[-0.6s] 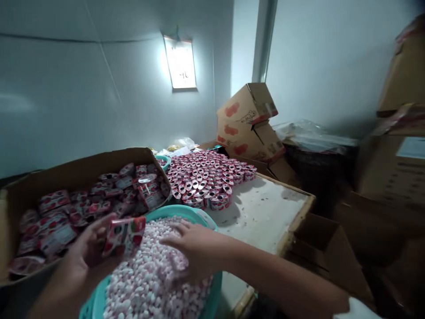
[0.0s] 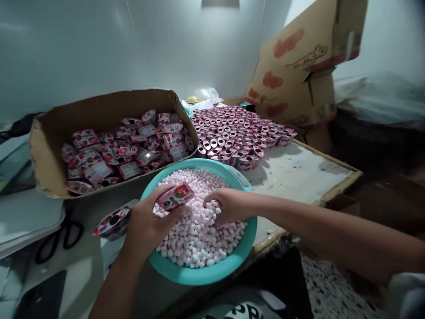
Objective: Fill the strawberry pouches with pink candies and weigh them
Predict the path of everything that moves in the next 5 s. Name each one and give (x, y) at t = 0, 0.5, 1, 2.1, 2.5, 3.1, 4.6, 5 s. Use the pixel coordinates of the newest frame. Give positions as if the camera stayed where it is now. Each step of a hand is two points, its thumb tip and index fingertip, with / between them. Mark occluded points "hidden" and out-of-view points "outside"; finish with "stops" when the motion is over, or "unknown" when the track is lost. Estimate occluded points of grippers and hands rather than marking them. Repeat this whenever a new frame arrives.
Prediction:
strawberry-print pouch: (175, 197) (170, 197) (160, 193) (171, 205) stops
left hand: (181, 202)/(170, 184) (177, 203)/(170, 181) (173, 197)/(155, 179) (179, 211)/(177, 198) stops
right hand: (217, 223)/(205, 207) (195, 197)/(189, 187) (215, 243)/(188, 199) (190, 199)/(183, 195) (188, 203)/(178, 187) (215, 232)/(207, 216) (206, 215)/(202, 208) (183, 211)/(183, 194)

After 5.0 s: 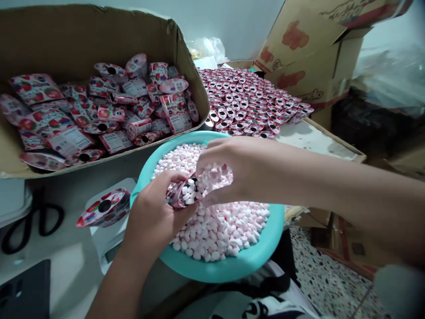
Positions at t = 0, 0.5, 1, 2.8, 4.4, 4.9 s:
strawberry-print pouch: (185, 192) (186, 192) (191, 190) (185, 180) hidden (173, 195)
black smartphone: (25, 292) (25, 292) (25, 292) (25, 292) outside outside
left hand: (197, 198)/(187, 181) (194, 198)/(186, 181) (200, 199)/(189, 182) (191, 191)/(183, 171) outside unknown
right hand: (204, 203)/(198, 179) (220, 203)/(214, 198) (218, 196)/(219, 198) (189, 172)/(178, 172) unknown

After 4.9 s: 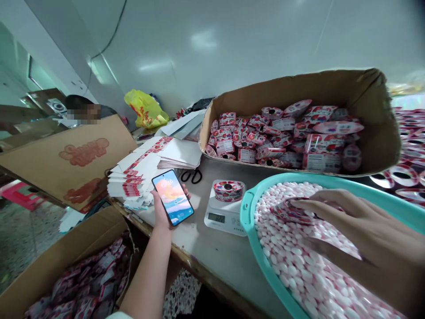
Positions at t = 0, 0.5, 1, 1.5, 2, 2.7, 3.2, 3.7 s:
strawberry-print pouch: (294, 212) (302, 212) (305, 214) (310, 209) (306, 207) (298, 207) (297, 207) (310, 207)
black smartphone: (173, 198) (176, 199) (185, 203) (176, 212) stops
left hand: (151, 188)/(176, 182) (151, 187)/(179, 183) (192, 202)/(184, 205) (299, 226)/(296, 188) (297, 215)/(302, 200) (230, 203)/(234, 182) (229, 198)/(230, 187) (227, 193)/(225, 168)
right hand: (305, 231)/(289, 204) (303, 230)/(290, 208) (307, 229)/(287, 206) (335, 217)/(310, 216) (330, 211)/(331, 217) (303, 218)/(292, 192) (296, 216)/(287, 192) (314, 211)/(298, 193)

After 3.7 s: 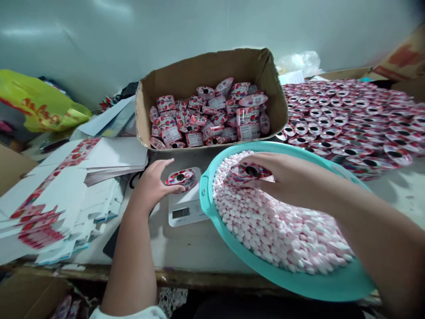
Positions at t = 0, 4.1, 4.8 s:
strawberry-print pouch: (248, 174) (258, 173) (257, 174)
left hand: (183, 186)/(174, 160) (218, 182)/(223, 178) (232, 199)/(229, 202)
right hand: (251, 176)/(239, 164) (258, 179)/(244, 160) (260, 178)/(243, 159)

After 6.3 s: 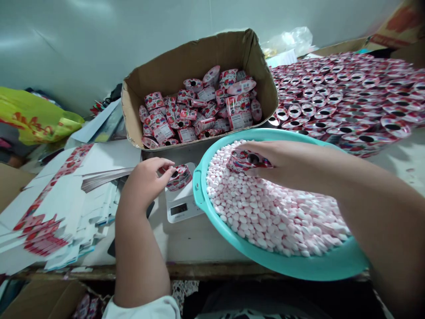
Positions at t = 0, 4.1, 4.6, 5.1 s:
left hand: (173, 170)/(175, 167) (216, 190)/(219, 189) (215, 193)/(219, 195) (217, 191)/(220, 193)

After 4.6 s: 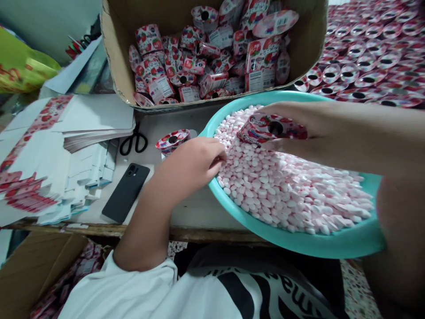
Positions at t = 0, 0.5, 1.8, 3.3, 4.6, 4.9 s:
left hand: (220, 162)/(224, 165) (223, 160)/(225, 163) (170, 134)/(174, 134) (168, 132)/(168, 136) (213, 146)/(214, 145) (223, 153)/(223, 152)

